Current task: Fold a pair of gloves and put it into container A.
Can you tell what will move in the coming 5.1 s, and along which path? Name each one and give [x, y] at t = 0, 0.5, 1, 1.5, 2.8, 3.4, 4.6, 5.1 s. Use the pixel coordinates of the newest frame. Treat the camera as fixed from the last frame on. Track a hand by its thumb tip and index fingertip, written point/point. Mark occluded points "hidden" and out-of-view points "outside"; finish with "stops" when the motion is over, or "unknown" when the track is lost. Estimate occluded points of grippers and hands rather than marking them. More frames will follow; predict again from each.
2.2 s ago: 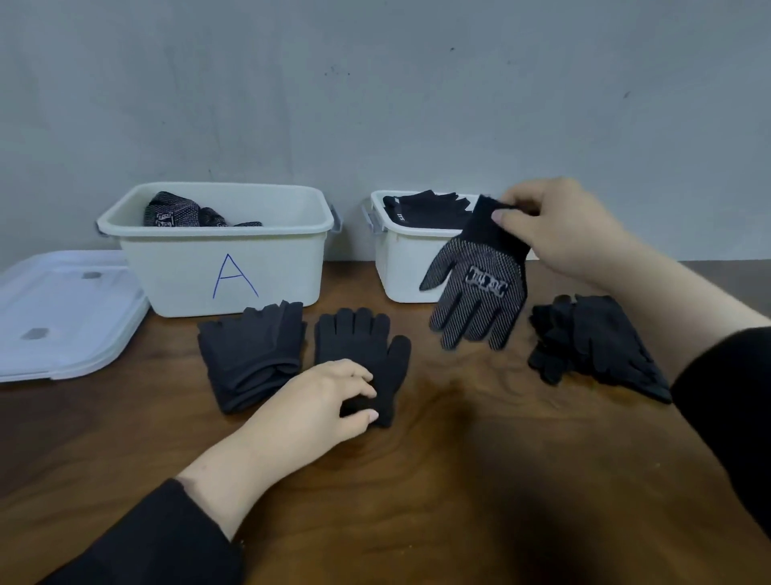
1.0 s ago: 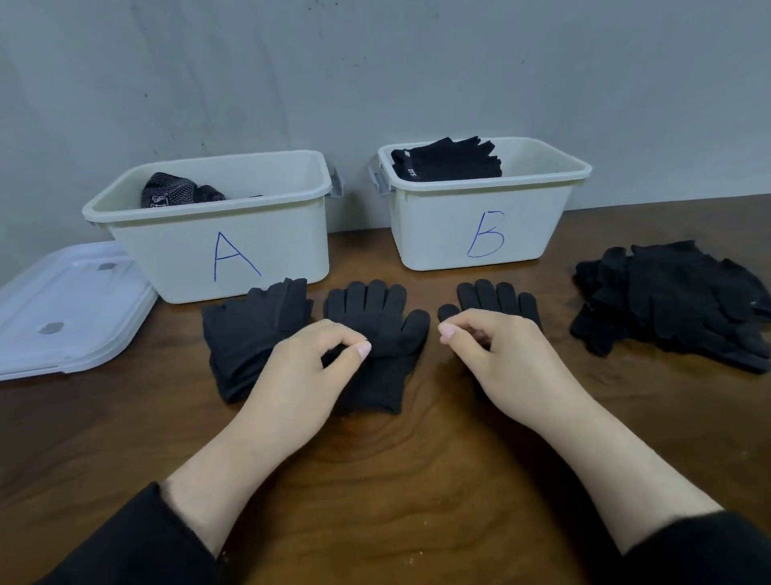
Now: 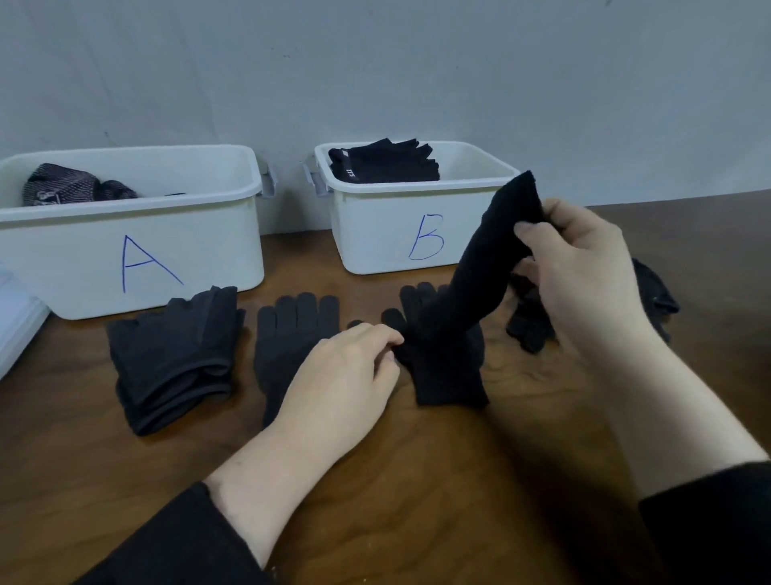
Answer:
black dotted glove: [443, 356] [443, 356] hidden hidden [450, 388] [452, 379] [442, 356] [449, 357]
black dotted glove: [484, 263] [477, 206] [434, 336] [439, 340] [439, 340] [440, 336] stops
left hand: [392, 343]/[407, 325] [364, 325]/[380, 308] [418, 366]/[422, 352] [433, 390]/[432, 381] [447, 398]/[439, 362] [432, 365]/[435, 370] [432, 364]/[428, 341] [422, 343]/[423, 342]
right hand: [523, 227]/[500, 226] [524, 150]/[497, 149] [445, 403]/[433, 378] [467, 410]/[454, 387] [470, 399]/[464, 388] [458, 396]/[455, 362] [462, 364]/[444, 341] [465, 358]/[458, 361]

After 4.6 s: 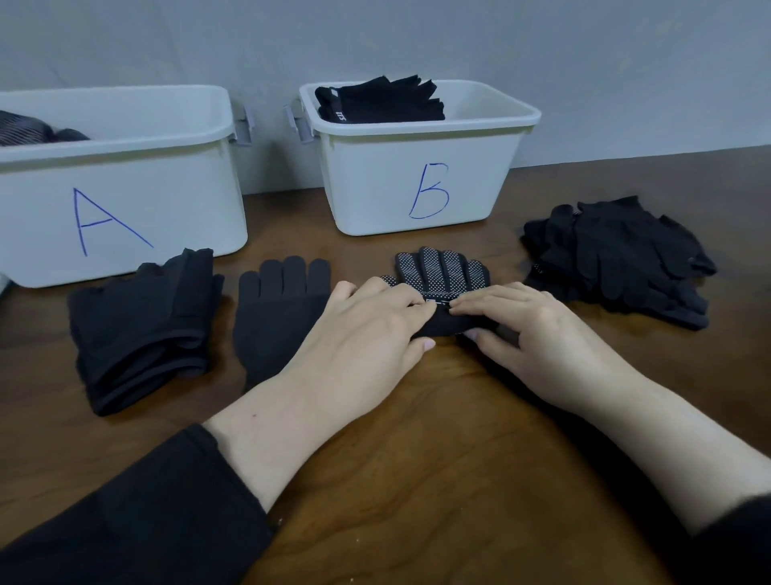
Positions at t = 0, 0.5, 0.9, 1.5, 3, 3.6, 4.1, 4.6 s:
black dotted glove: [443, 326] [445, 329] [440, 316] [443, 308] [465, 331] [368, 228] [70, 52] [112, 132]
black dotted glove: [441, 292] [444, 298] [440, 297] [443, 300] [465, 331] [368, 228] [70, 52] [112, 132]
left hand: [434, 335]/[430, 308] [422, 311]/[424, 310] [422, 301]/[418, 277] [429, 322]/[433, 275] [427, 308]/[431, 307] [87, 148]/[117, 149] outside outside
right hand: [468, 334]/[448, 309] [472, 327]/[463, 331] [463, 306]/[467, 285] [460, 328]/[447, 285] [446, 327]/[423, 304] [373, 238]/[354, 227] [100, 62]/[78, 50] [112, 134]/[138, 130]

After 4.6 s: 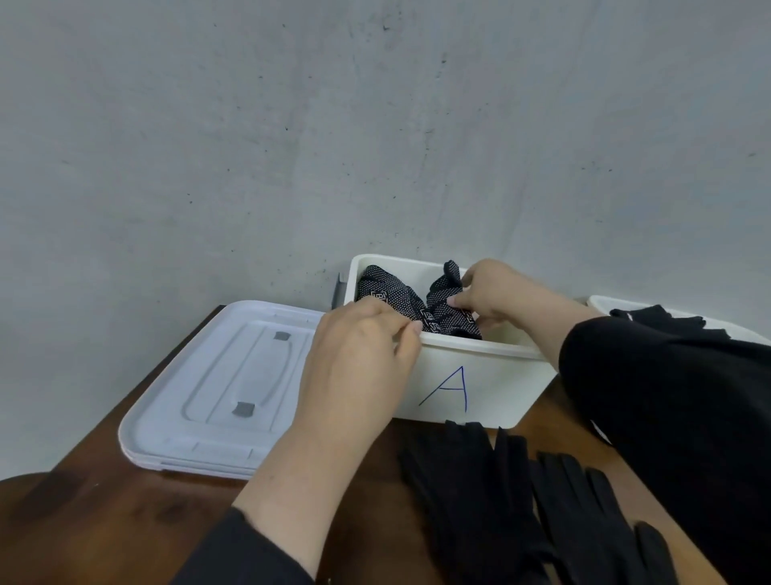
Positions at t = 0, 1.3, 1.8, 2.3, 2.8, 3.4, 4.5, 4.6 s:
black dotted glove: [596, 528] [596, 528] [612, 561] [656, 575] [666, 584] stops
left hand: [411, 318]/[404, 340] [545, 392]/[536, 387] outside outside outside outside outside outside
right hand: [446, 304]/[460, 304] [595, 332]/[570, 327] outside outside outside outside outside/[770, 560] outside/[759, 571]

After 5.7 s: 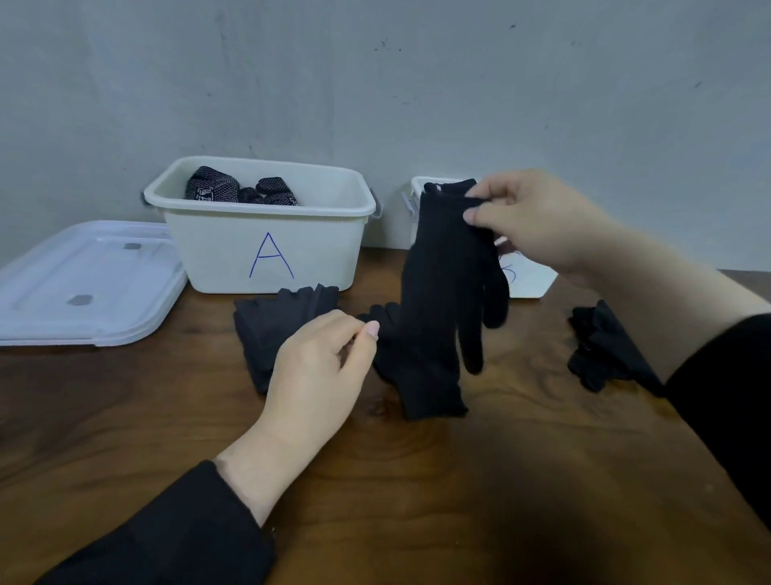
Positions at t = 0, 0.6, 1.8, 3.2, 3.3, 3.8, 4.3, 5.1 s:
black dotted glove: [416, 376] [416, 376] [427, 379] [418, 369] [418, 368] [422, 365] [424, 352] [412, 353]
black dotted glove: [448, 280] [411, 353] [416, 350] [410, 343] [412, 342] [418, 345] [423, 344] [412, 343]
left hand: [367, 323]/[368, 351] [413, 374]/[406, 377] [420, 383]/[424, 367] [401, 373]/[397, 367] [400, 365]/[397, 368] [409, 353]/[414, 338] [413, 372]/[411, 339] [392, 367]/[392, 350]
right hand: [467, 218]/[460, 223] [444, 404]/[429, 377] [438, 391]/[431, 360] [442, 379]/[429, 361] [442, 377]/[430, 363] [443, 365]/[434, 343] [437, 345]/[428, 335] [433, 361]/[421, 340]

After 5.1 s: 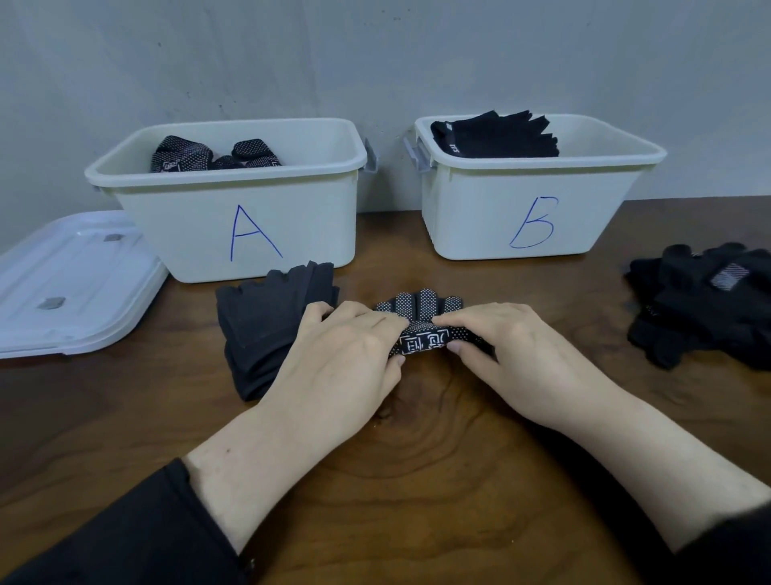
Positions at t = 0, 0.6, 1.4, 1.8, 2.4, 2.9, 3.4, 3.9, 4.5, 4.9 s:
black dotted glove: [425, 335] [448, 361] [473, 377] [438, 288] [250, 137] [239, 162] [233, 155] stops
black dotted glove: [424, 323] [448, 361] [473, 377] [438, 288] [250, 137] [239, 162] [233, 155] stops
black dotted glove: hidden hidden hidden hidden hidden hidden hidden [770, 287] [762, 289] [692, 294]
left hand: [400, 356]/[400, 334] [415, 333]/[417, 318] [428, 352]/[427, 345] [214, 222]/[228, 215] [147, 203]/[138, 166] [145, 203]/[141, 168] [199, 214]/[209, 190] [545, 308]/[545, 289] [583, 334]/[576, 308] [599, 316]/[581, 253]
right hand: [452, 345]/[435, 320] [470, 341]/[463, 355] [446, 374]/[426, 353] [432, 282]/[416, 274] [255, 131]/[245, 123] [232, 150]/[237, 156] [296, 97]/[287, 116] [602, 311]/[593, 301] [718, 285]/[704, 281] outside/[765, 257]

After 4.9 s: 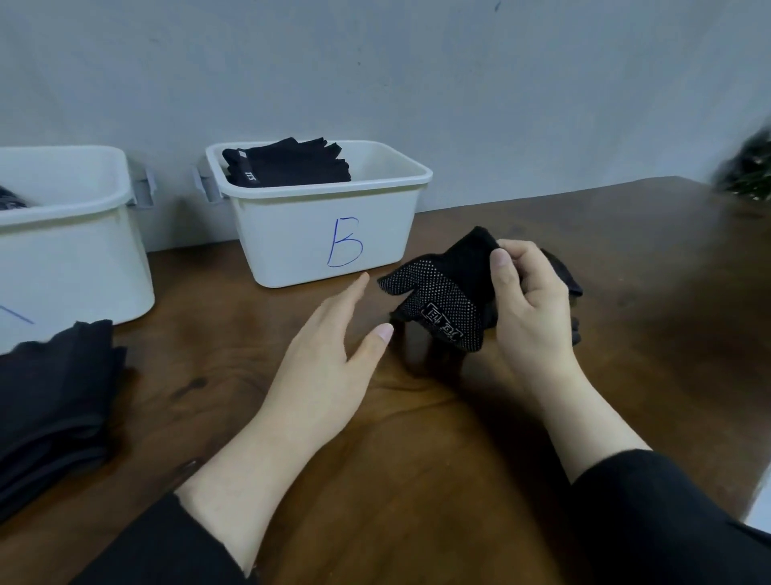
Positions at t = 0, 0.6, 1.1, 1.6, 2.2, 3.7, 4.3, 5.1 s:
black dotted glove: [443, 293] [366, 338] [256, 306] [196, 396] [260, 375] stops
black dotted glove: hidden hidden hidden hidden [492, 298] [437, 305] [409, 323] [423, 329]
left hand: [385, 324]/[367, 269] [332, 308]/[346, 314] [145, 350]/[154, 317] [141, 381]/[177, 344] [265, 374]/[278, 356] [411, 307]/[395, 272] [383, 295]/[390, 304] [271, 309]/[282, 297]
right hand: [498, 249]/[483, 256] [414, 284]/[402, 284] [252, 202]/[247, 213] [265, 440]/[252, 414] [318, 359]/[307, 363] [472, 256]/[459, 258] [447, 272]/[449, 266] [466, 279]/[446, 259]

